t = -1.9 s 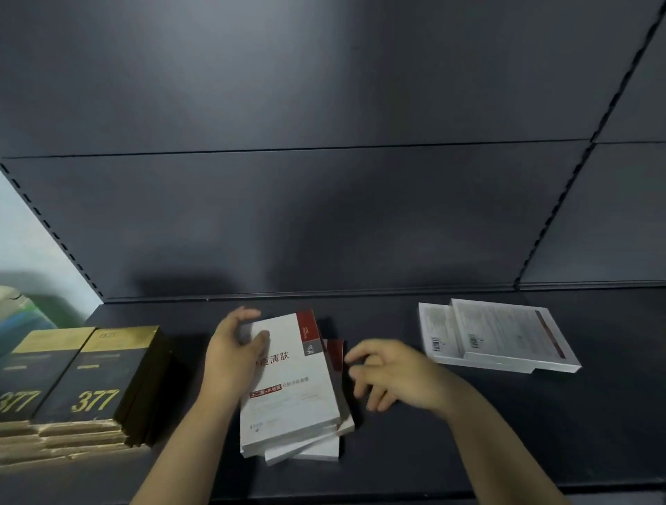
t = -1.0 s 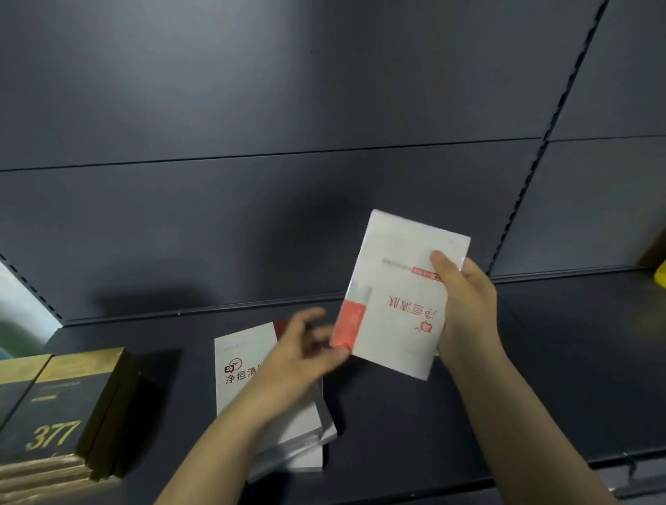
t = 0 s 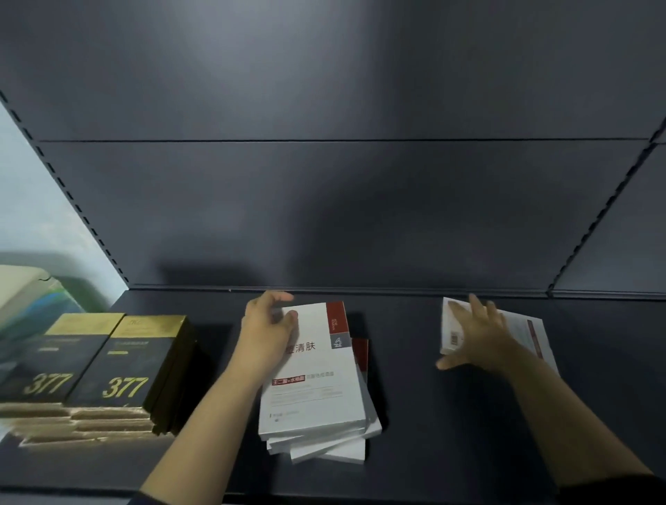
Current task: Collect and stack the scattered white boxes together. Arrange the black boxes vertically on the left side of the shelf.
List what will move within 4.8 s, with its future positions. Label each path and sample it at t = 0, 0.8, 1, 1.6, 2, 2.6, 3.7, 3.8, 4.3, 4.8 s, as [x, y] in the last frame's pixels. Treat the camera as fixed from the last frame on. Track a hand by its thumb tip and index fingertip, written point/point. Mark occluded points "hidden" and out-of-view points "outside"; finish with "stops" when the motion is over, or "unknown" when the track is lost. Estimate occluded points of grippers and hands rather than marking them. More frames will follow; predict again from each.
white box with red corner: [312, 438] hidden hidden hidden [325, 444] hidden hidden hidden hidden hidden
white box with red corner: [312, 370] [309, 401] [309, 401] [309, 401] [320, 441] hidden hidden hidden hidden hidden
white box with red corner: [499, 337] [401, 279] [366, 292] [318, 360] [324, 362] [378, 374] [357, 360] stops
white box with red corner: [312, 446] [312, 446] [312, 446] [312, 446] [328, 444] hidden hidden hidden hidden hidden
white box with red corner: [366, 422] [366, 422] [366, 422] [366, 422] [333, 449] [393, 455] hidden hidden hidden hidden
white box with red corner: [346, 453] [346, 453] [346, 453] [346, 453] [343, 455] [411, 466] hidden hidden hidden hidden
black and gold 377 box: [58, 359] [58, 359] [58, 359] [58, 359] [58, 359] [58, 359] [124, 384] [130, 386] [118, 357] [174, 279]
black and gold 377 box: [129, 362] [129, 362] [129, 362] [129, 362] [129, 362] [129, 362] [196, 379] [204, 381] [239, 369] [247, 367]
black and gold 377 box: hidden hidden hidden hidden hidden hidden [122, 444] [125, 449] [154, 403] [154, 403]
left hand: [293, 309]/[295, 299] [326, 300]/[326, 296] [333, 330]/[338, 325] [254, 274]/[255, 271] [287, 355]/[309, 352] [294, 315]/[278, 287] [98, 398]/[137, 361] [103, 400]/[138, 370] [101, 371]/[113, 365] [156, 296]/[163, 287]
right hand: [431, 364]/[452, 298] [476, 217]/[415, 221] [426, 232]/[394, 243] [337, 337]/[328, 327] [335, 358]/[328, 335] [340, 322]/[346, 280] [217, 375]/[240, 341] [221, 378]/[242, 350] [249, 358]/[261, 352] [253, 354]/[271, 354]

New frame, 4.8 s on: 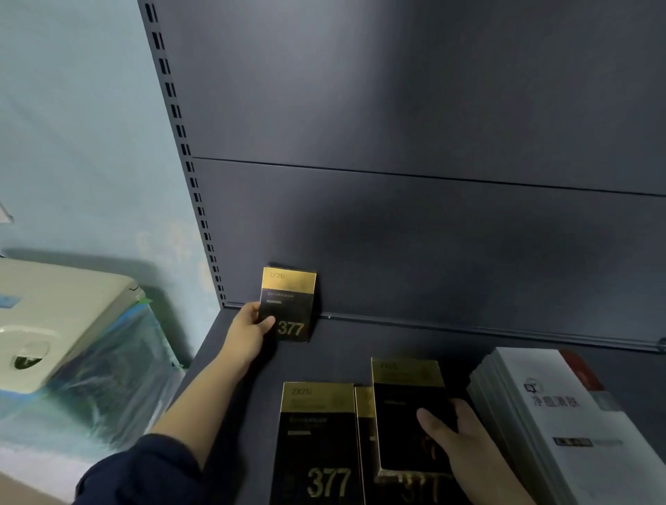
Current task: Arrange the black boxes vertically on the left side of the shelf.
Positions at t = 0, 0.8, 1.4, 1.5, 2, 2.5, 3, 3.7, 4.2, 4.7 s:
black and gold 377 box: [287, 304] [291, 274] [291, 274] [291, 274] [289, 278] [246, 291] [251, 296] [244, 303] stops
black and gold 377 box: [413, 416] [416, 408] [419, 415] [417, 418] [406, 422] [405, 421] [405, 422] [409, 413] [403, 400] [406, 402]
black and gold 377 box: [317, 443] [290, 437] [278, 315] [281, 316] [286, 320] [260, 299] [264, 303] [261, 310] stops
black and gold 377 box: hidden [312, 457] [312, 457] [312, 457] [312, 457] [312, 457] [312, 457] [312, 457] [279, 439] [278, 313]
left hand: [269, 320]/[271, 311] [288, 444]/[276, 416] [270, 313]/[259, 300] [273, 314]/[259, 302] [280, 317]/[267, 306] [273, 313]/[248, 312] [277, 328]/[252, 315] [265, 339]/[224, 318] [269, 423]/[252, 434] [289, 335]/[262, 336]
right hand: [416, 402]/[422, 401] [420, 395]/[428, 393] [422, 404]/[434, 402] [419, 407]/[432, 404] [406, 413]/[422, 387] [407, 414]/[423, 388] [406, 416]/[423, 392] [427, 397]/[430, 382] [423, 390]/[425, 377] [421, 392]/[426, 379]

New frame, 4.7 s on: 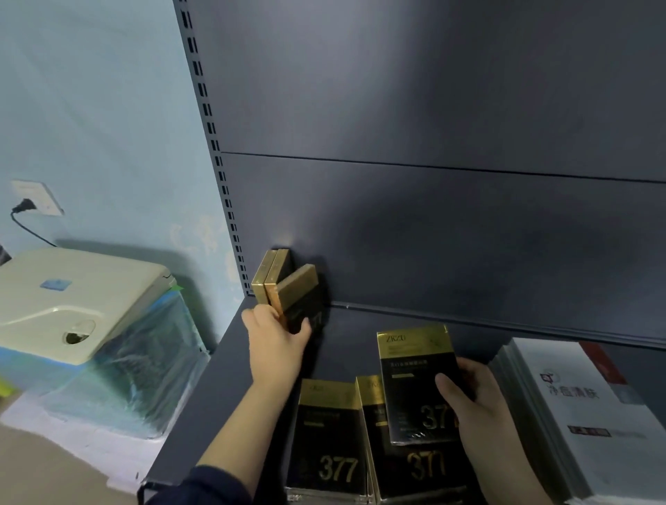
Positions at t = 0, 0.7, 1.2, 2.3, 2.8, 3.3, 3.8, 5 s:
black and gold 377 box: [262, 276] [258, 261] [274, 273] [276, 274] [278, 280] stops
black and gold 377 box: [419, 385] [421, 386] [421, 387] [314, 285] stops
black and gold 377 box: [277, 271] [277, 264] [287, 273] [285, 273] [290, 281] stops
black and gold 377 box: [298, 299] [291, 287] [300, 280] stops
black and gold 377 box: [416, 466] [416, 466] [416, 466] [416, 466] [410, 438] [368, 324] [365, 290] [326, 289]
left hand: [308, 320]/[282, 319] [301, 309]/[255, 271] [310, 301]/[267, 281] [325, 320]/[285, 279] [324, 320]/[282, 281] [324, 320]/[284, 285] [325, 320]/[284, 283] [329, 325]/[282, 281]
right hand: [434, 376]/[439, 363] [437, 377]/[439, 363] [437, 376]/[438, 363] [310, 328]/[325, 283] [406, 435]/[393, 394] [394, 307]/[384, 302] [389, 297]/[398, 265] [338, 318]/[351, 285]

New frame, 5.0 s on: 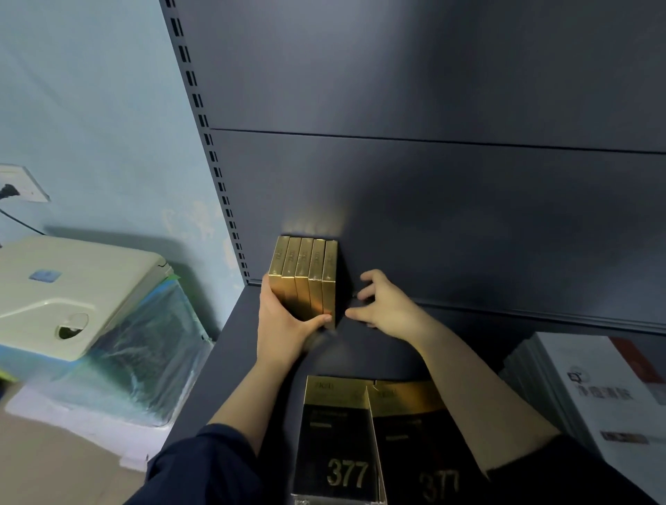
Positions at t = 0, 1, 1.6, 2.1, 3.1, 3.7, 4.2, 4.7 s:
black and gold 377 box: [418, 443] [406, 347] [360, 288] [343, 284] stops
black and gold 377 box: hidden [418, 446] [418, 446] [418, 446] [408, 367] [359, 289] stops
left hand: [335, 318]/[283, 271] [329, 322]/[270, 274] [334, 327]/[286, 276] [332, 324]/[283, 273] [325, 323]/[277, 276] [324, 319]/[281, 278] [304, 326]/[279, 279] [282, 353]/[251, 318]
right hand: [344, 311]/[358, 274] [419, 328]/[417, 308] [366, 287]/[366, 245] [338, 308]/[352, 264] [417, 344]/[395, 331] [354, 315]/[367, 268] [370, 348]/[376, 300] outside/[318, 384]

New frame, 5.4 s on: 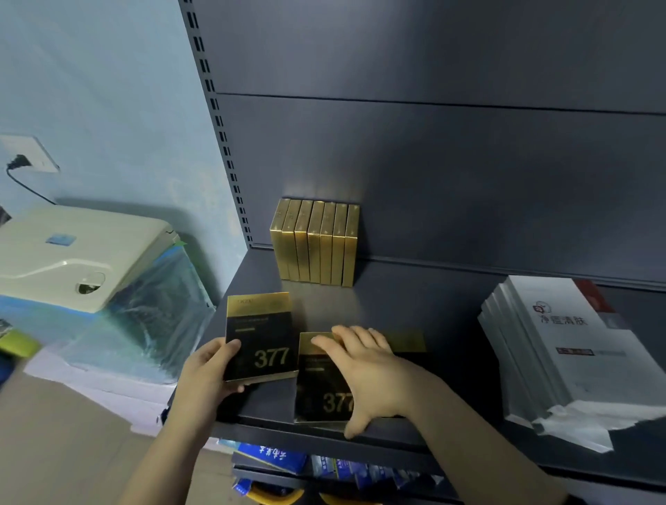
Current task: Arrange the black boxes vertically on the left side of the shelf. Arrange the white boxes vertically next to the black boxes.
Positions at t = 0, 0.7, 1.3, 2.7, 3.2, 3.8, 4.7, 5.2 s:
white box with red corner: hidden hidden hidden hidden hidden hidden [647, 427] [604, 389]
white box with red corner: [581, 339] [581, 339] [581, 339] [581, 339] [581, 339] [581, 339] [613, 350] [592, 327]
black and gold 377 box: [260, 337] [302, 348] [318, 319] [374, 246] stops
black and gold 377 box: [325, 379] [334, 375] [303, 318] [362, 244] stops
black and gold 377 box: [406, 354] [398, 377] [344, 326] [387, 245] stops
left hand: [238, 343]/[248, 354] [296, 348]/[291, 335] [341, 351]/[305, 316] [319, 277]/[286, 240] [316, 276]/[275, 238] [388, 339]/[393, 327] [616, 377]/[609, 346] [576, 331]/[595, 314]
right hand: [346, 430]/[312, 335] [399, 432]/[363, 325] [331, 398]/[372, 284] [353, 275]/[381, 251] [355, 276]/[396, 247] [450, 273]/[448, 268] [629, 343]/[625, 367] [621, 321]/[627, 351]

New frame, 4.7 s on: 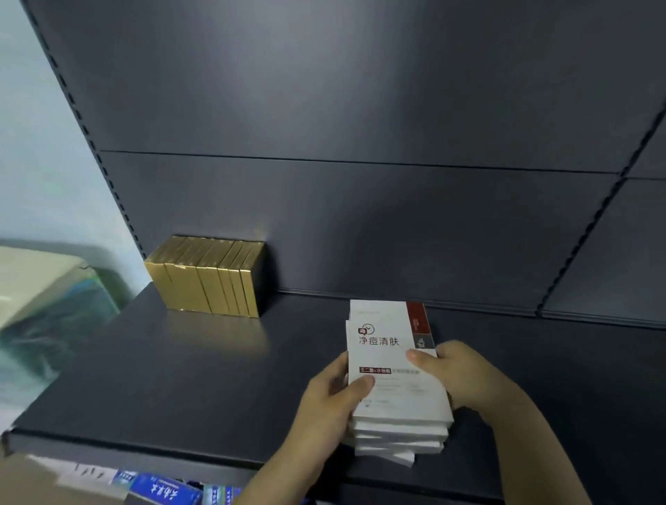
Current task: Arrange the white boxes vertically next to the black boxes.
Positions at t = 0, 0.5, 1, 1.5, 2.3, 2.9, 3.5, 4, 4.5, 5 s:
white box with red corner: [401, 435] [401, 435] [405, 384] [404, 381] [404, 378] [398, 267] [339, 280] [359, 280] stops
white box with red corner: [401, 427] [382, 396] [326, 345] [308, 272] [320, 270] [306, 272] [304, 269] [333, 271] [321, 274] [320, 274]
white box with red corner: [395, 360] [390, 342] [323, 299] [331, 272] [339, 276] [320, 275] [318, 274] [346, 274] [336, 277] [340, 278]
white box with red corner: [399, 445] [399, 445] [399, 445] [399, 445] [399, 445] [399, 445] [399, 445] [399, 445] [399, 445] [399, 384]
left hand: [371, 381]/[377, 355] [358, 344]/[373, 328] [306, 319]/[307, 300] [326, 310]/[302, 279] [336, 307]/[311, 282] [329, 305]/[303, 288] [345, 312]/[315, 280] [349, 315]/[327, 278] [343, 322]/[327, 284] [343, 321]/[325, 287]
right hand: [405, 353]/[406, 376] [412, 336]/[421, 363] [405, 370]/[420, 353] [399, 352]/[413, 342] [402, 363]/[415, 345] [408, 276]/[400, 254] [346, 286]/[350, 266] [339, 317]/[351, 262] [337, 313]/[358, 260] [392, 366]/[404, 349]

